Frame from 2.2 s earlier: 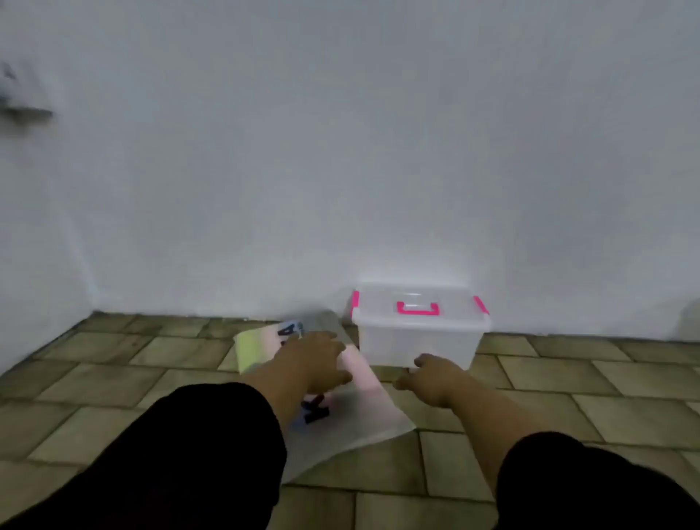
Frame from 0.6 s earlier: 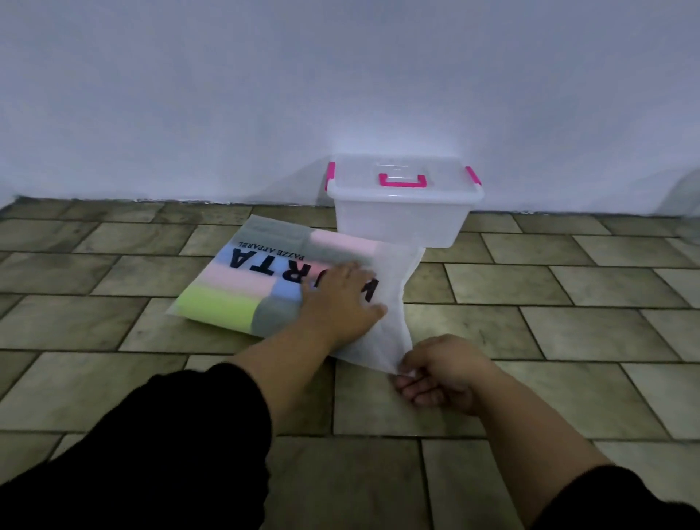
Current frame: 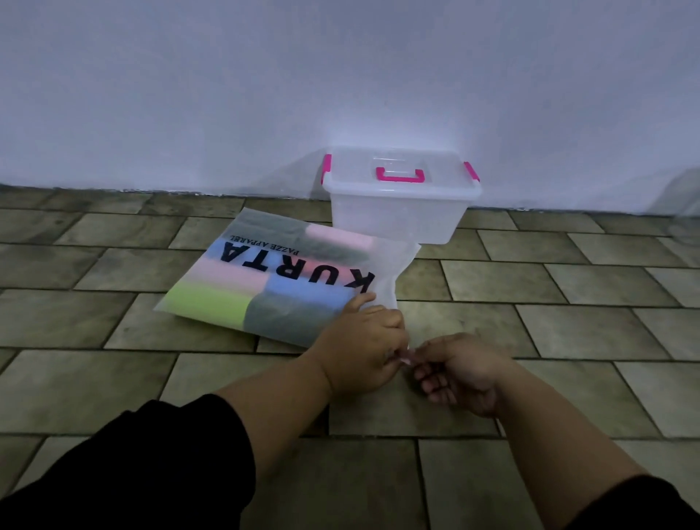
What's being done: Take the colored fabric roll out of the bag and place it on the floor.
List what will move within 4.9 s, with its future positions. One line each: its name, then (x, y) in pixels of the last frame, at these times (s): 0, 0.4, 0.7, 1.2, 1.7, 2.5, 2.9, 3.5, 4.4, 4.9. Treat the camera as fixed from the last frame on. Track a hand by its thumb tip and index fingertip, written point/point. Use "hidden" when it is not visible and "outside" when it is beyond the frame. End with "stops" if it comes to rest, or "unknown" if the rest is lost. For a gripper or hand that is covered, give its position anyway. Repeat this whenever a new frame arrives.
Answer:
frosted plastic KURTA zip bag: (293, 280) (294, 278) (298, 276) (299, 279) (298, 285) (271, 270) (271, 267) (277, 272) (274, 271) (281, 270)
red fabric roll: (323, 273) (323, 273) (323, 273) (323, 273) (334, 268) (353, 259) (356, 245) (445, 234) (395, 201) (395, 201)
blue fabric roll: (310, 293) (310, 293) (310, 293) (310, 293) (310, 293) (310, 293) (310, 293) (310, 293) (364, 281) (440, 246)
left hand: (408, 356)/(397, 357) (405, 353)/(395, 359) (400, 359)/(392, 352) (426, 304)/(410, 262) (342, 255)/(351, 222) (333, 283)/(336, 251) (339, 279)/(333, 242) (340, 277)/(333, 245) stops
right hand: (403, 361)/(406, 369) (402, 337)/(405, 344) (416, 254)/(421, 253) (427, 244)/(426, 252) (358, 303)/(373, 285) (356, 276)/(370, 274) (345, 271)/(362, 266) (470, 258)/(484, 254) (366, 298)/(358, 275) (439, 272)/(451, 253)

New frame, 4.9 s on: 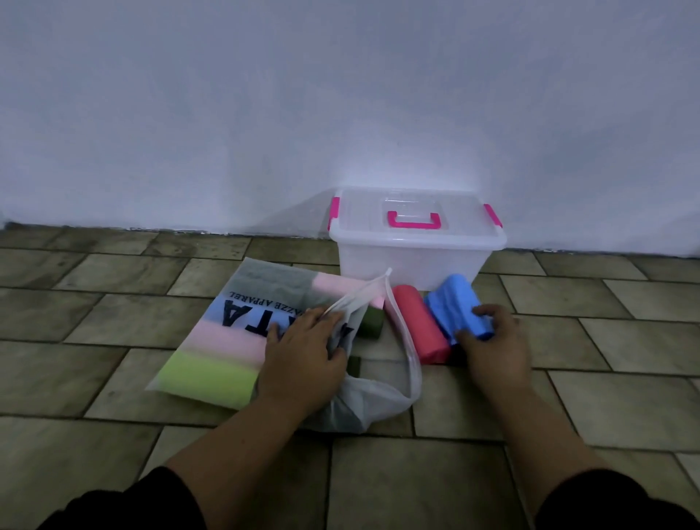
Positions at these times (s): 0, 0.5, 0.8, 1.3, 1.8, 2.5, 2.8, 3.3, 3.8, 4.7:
blue fabric roll: (459, 309) (446, 351) stops
loose dark green fabric roll: (370, 322) (364, 323) (359, 325) (468, 318) (423, 320) (483, 323) stops
dark green fabric roll: (341, 399) (341, 399) (341, 399) (341, 399) (341, 399) (341, 399) (352, 387) (397, 359) (378, 364) (428, 293)
left hand: (343, 340)/(339, 304) (343, 339)/(345, 304) (339, 342)/(341, 305) (341, 343)/(338, 305) (341, 340)/(340, 301) (353, 394)/(369, 325) (357, 412)/(357, 326) (353, 358)/(341, 310) (357, 373)/(341, 315) (352, 383)/(339, 324)
right hand: (457, 331)/(471, 310) (363, 328)/(365, 313) (353, 337)/(361, 318) (501, 326)/(520, 315) (427, 315)/(433, 302) (387, 404)/(400, 402) (358, 403)/(351, 349) (412, 384)/(410, 345) (385, 391)/(381, 350) (411, 323)/(437, 292)

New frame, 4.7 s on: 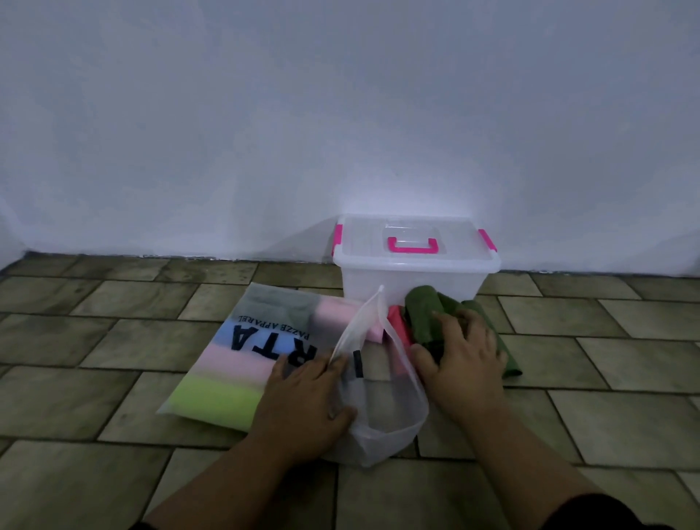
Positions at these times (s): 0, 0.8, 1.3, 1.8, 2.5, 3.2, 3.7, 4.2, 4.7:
frosted plastic KURTA zip bag: (293, 358) (296, 408) (289, 395) (279, 397) (287, 399) (294, 395) (298, 367) (301, 372) (246, 387)
pink fabric roll: (348, 318) (366, 338) (349, 347) (358, 357) (451, 315) (464, 326) stops
blue fabric roll: (254, 341) (254, 341) (254, 341) (254, 341) (254, 341) (254, 341) (292, 335) (343, 392) (339, 413)
pink fabric roll: (234, 366) (234, 366) (234, 366) (234, 366) (234, 366) (234, 366) (269, 381) (310, 412) (319, 467)
lime green fabric roll: (214, 402) (214, 402) (214, 402) (214, 402) (214, 402) (214, 402) (236, 402) (233, 383) (206, 416)
left hand: (357, 404)/(344, 345) (358, 358)/(357, 287) (331, 342)/(348, 301) (338, 364)/(344, 321) (338, 373)/(342, 324) (223, 337)/(228, 349) (259, 251)/(265, 260) (207, 253)/(222, 255) (343, 357)/(316, 320)
right hand: (413, 344)/(436, 313) (374, 386)/(364, 368) (352, 352)/(362, 334) (361, 378)/(366, 350) (446, 337)/(471, 322) (377, 442)/(408, 378) (376, 443)/(400, 379) (385, 445)/(417, 379) (386, 450)/(412, 381)

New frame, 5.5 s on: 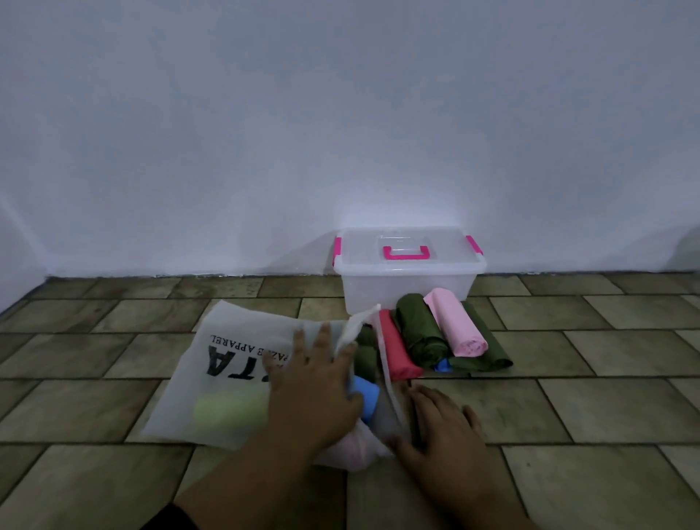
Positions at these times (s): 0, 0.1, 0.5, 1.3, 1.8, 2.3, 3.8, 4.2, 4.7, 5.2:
frosted plastic KURTA zip bag: (257, 382) (255, 377) (254, 380) (262, 383) (253, 391) (256, 388) (259, 396) (256, 392) (266, 392) (274, 388)
blue fabric roll: (364, 397) (357, 395) (363, 387) (433, 414) (427, 430) stops
dark green fabric roll: (364, 363) (356, 362) (359, 362) (359, 362) (350, 367) (414, 376) (469, 443) stops
pink fabric roll: (350, 448) (342, 443) (348, 443) (348, 443) (348, 443) (348, 443) (337, 438) (354, 415) (498, 394) (532, 409)
dark green fabric roll: (361, 337) (354, 337) (346, 346) (346, 346) (346, 346) (346, 346) (346, 346) (346, 346) (346, 346) (356, 355)
left hand: (361, 385)/(352, 331) (344, 386)/(332, 334) (348, 387)/(338, 337) (345, 390)/(335, 339) (342, 413)/(329, 356) (341, 407)/(326, 353) (343, 429)/(325, 360) (345, 418)/(321, 355) (363, 416)/(337, 353) (343, 361)/(330, 306)
right hand: (389, 437)/(405, 382) (390, 434)/(405, 382) (357, 401)/(363, 379) (431, 457)/(448, 425) (349, 375)/(345, 353) (436, 395)/(441, 366) (335, 459)/(342, 430) (358, 428)/(351, 389) (504, 414)/(516, 389) (363, 368)/(349, 351)

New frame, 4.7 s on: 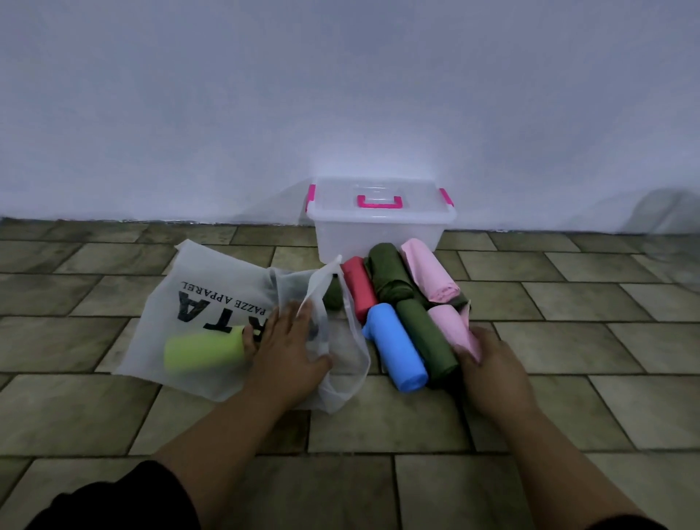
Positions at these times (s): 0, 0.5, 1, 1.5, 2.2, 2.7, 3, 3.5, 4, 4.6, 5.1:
frosted plastic KURTA zip bag: (235, 326) (244, 323) (230, 329) (237, 336) (241, 337) (258, 341) (269, 308) (284, 303) (259, 307) (218, 259) (234, 259)
pink fabric roll: (455, 332) (483, 342) stops
dark green fabric roll: (323, 292) (325, 296) (320, 309) (371, 296) (448, 323) stops
lime green fabric roll: (203, 351) (203, 351) (203, 351) (203, 351) (203, 351) (219, 358) (241, 331) (289, 356) (299, 362) (330, 279) (335, 269)
left hand: (329, 350)/(306, 292) (312, 302)/(302, 251) (312, 311)/(294, 268) (312, 317)/(292, 271) (320, 353)/(300, 306) (172, 308)/(164, 297) (180, 217)/(189, 200) (229, 266)/(192, 223) (279, 340)/(266, 306) (275, 243)/(279, 258) (291, 299)/(271, 285)
right hand: (458, 349)/(471, 328) (330, 305)/(317, 290) (319, 307)/(325, 279) (385, 309)/(390, 286) (350, 355)/(357, 326) (316, 385)/(338, 339) (323, 398)/(343, 351) (315, 404)/(349, 348) (296, 373)/(296, 338) (340, 298)/(336, 280) (323, 295)/(326, 284)

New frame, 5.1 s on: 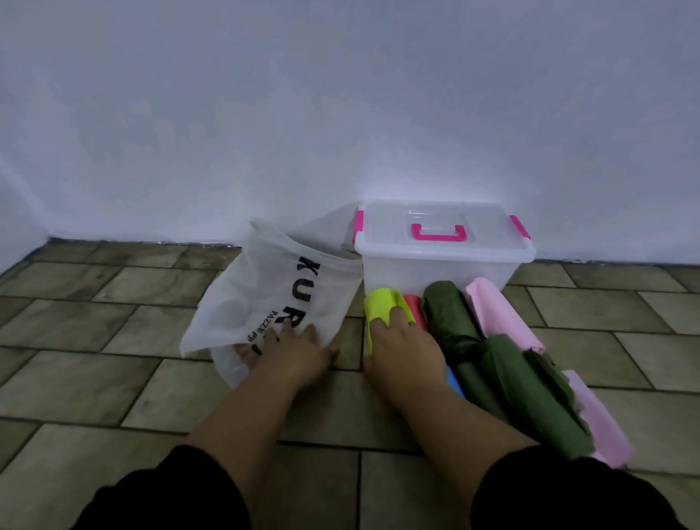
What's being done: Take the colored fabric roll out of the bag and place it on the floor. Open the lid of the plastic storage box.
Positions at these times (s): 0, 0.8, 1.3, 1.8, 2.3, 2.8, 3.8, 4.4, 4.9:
red fabric roll: (415, 309) (415, 309) (403, 318) stops
dark green fabric roll: (451, 318) (451, 318) (429, 309) stops
pink fabric roll: (502, 314) (502, 314) (470, 315) (477, 317) stops
blue fabric roll: (452, 380) (457, 424) (357, 424) (358, 407) stops
dark green fabric roll: (479, 391) (479, 391) (396, 416) (391, 412) stops
pink fabric roll: (598, 421) (576, 464) (462, 466) (497, 424) stops
dark green fabric roll: (534, 394) (530, 397) (432, 400) stops
lime green fabric roll: (386, 313) (389, 322) (375, 314) (371, 319) stops
clear box lid with pink handle: (441, 229) (441, 229) (441, 229) (441, 229) (425, 228) (424, 229) (579, 195) (569, 314) (593, 320)
left hand: (335, 344)/(311, 323) (428, 368)/(390, 311) (399, 394)/(373, 318) (392, 286)/(360, 242) (358, 213)/(343, 226) (332, 231)/(341, 230) (364, 244)/(341, 243) (354, 246)/(334, 241) (390, 408)/(383, 344)
right hand: (373, 345)/(376, 329) (542, 341)/(545, 329) (434, 347)/(481, 321) (522, 279)/(533, 278) (496, 239)/(506, 224) (515, 247)/(509, 236) (563, 234)/(577, 224) (522, 308)/(518, 315) (488, 349)/(492, 312)

